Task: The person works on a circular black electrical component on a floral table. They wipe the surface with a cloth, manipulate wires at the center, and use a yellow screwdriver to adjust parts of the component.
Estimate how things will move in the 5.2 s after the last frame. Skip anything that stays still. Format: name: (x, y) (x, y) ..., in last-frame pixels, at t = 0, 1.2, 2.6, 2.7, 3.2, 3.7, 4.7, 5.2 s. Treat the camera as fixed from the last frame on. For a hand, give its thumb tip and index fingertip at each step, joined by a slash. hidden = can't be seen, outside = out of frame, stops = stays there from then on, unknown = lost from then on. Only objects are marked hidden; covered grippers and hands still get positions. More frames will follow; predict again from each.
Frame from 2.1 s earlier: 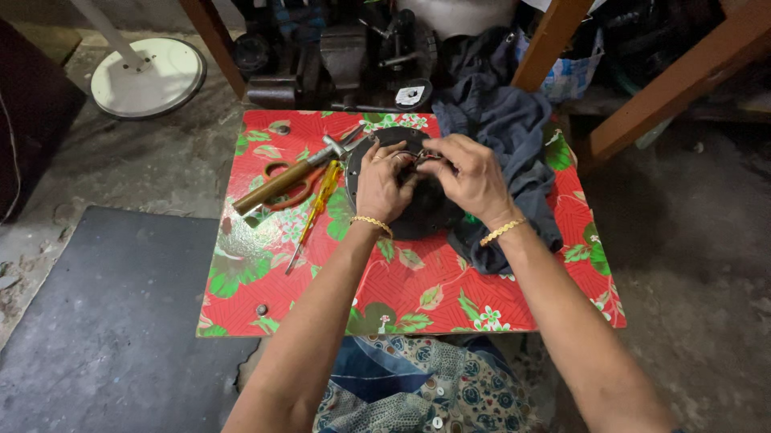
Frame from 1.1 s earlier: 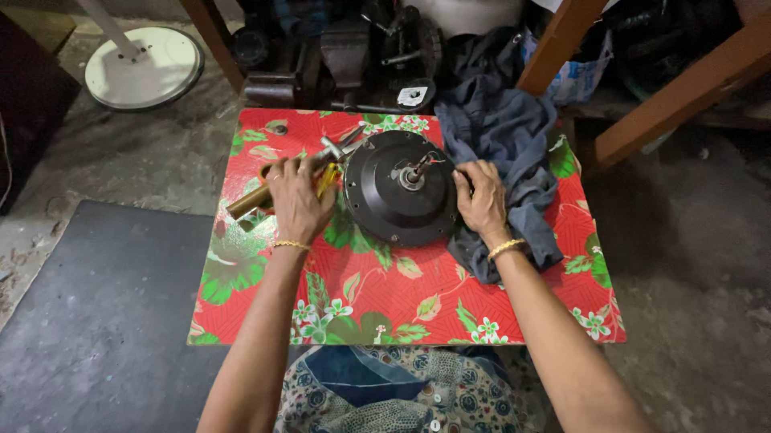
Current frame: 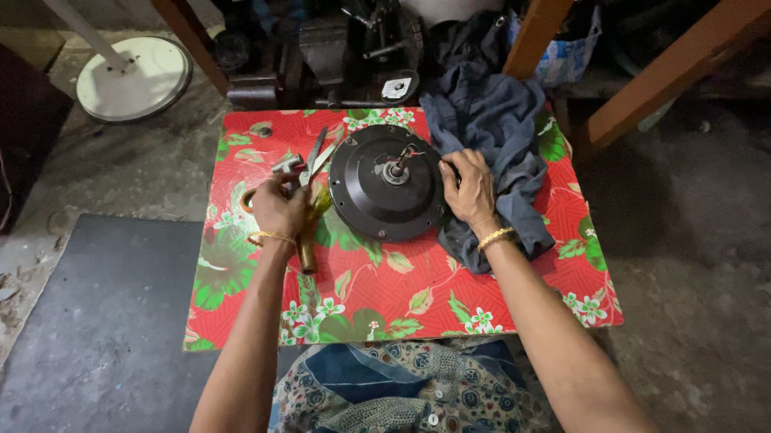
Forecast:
yellow screwdriver: (317, 208) (318, 202) (329, 153) (324, 149) (310, 154) (303, 158) (303, 175) (307, 177)
small hammer with brass-colored handle: (299, 216) (274, 201) stops
left hand: (306, 186)/(296, 177) (326, 206)/(308, 193) (350, 186)/(341, 173) (349, 190)/(338, 175) (349, 191)/(340, 177) (351, 190)/(339, 177) (359, 190)/(337, 172) (360, 190)/(334, 171)
right hand: (444, 163)/(447, 163) (442, 165)/(446, 165) (370, 120)/(379, 97) (366, 116)/(372, 92) (347, 125)/(346, 104) (339, 126)/(346, 106) (352, 144)/(353, 127) (323, 150)/(358, 130)

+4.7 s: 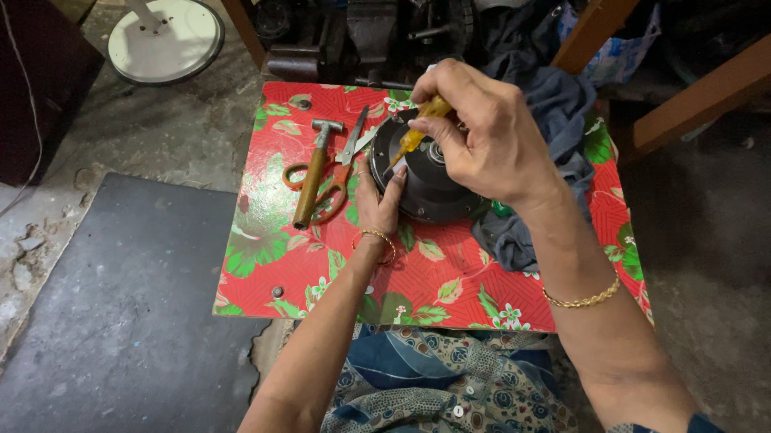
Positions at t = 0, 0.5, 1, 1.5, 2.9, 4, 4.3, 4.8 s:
yellow screwdriver: (414, 136) (406, 142) (401, 145) (403, 145) (399, 147) (407, 114) (397, 124) (397, 129)
right hand: (419, 119)/(425, 101) (385, 124)/(422, 107) (379, 124)/(407, 98) (383, 123)/(414, 93) (373, 120)/(387, 97) (403, 88)/(423, 65) (404, 111)/(408, 87) (408, 113)/(404, 95)

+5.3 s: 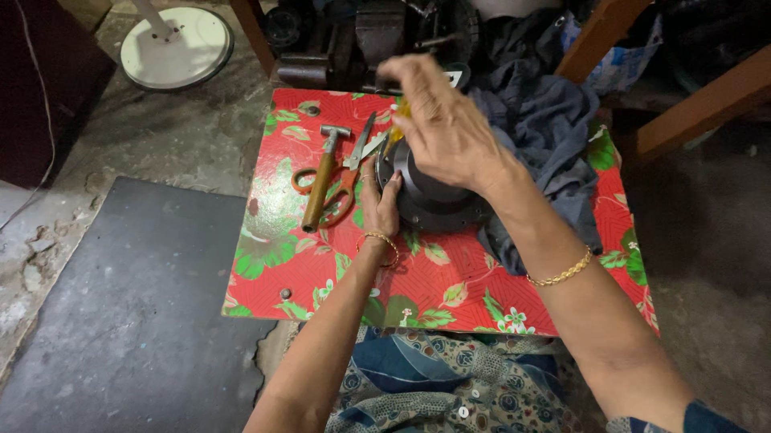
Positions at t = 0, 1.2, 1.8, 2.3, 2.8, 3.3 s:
yellow screwdriver: (399, 129) (540, 204) (549, 197) (549, 197) (549, 197) (538, 210)
left hand: (397, 176)/(379, 154) (464, 196)/(438, 141) (503, 123)/(471, 146) (440, 87)/(443, 119) (469, 94)/(459, 132) (484, 136)/(465, 163)
right hand: (389, 121)/(403, 98) (532, 156)/(561, 133) (492, 161)/(481, 153) (510, 146)/(483, 123) (577, 150)/(531, 149) (525, 170)/(540, 172)

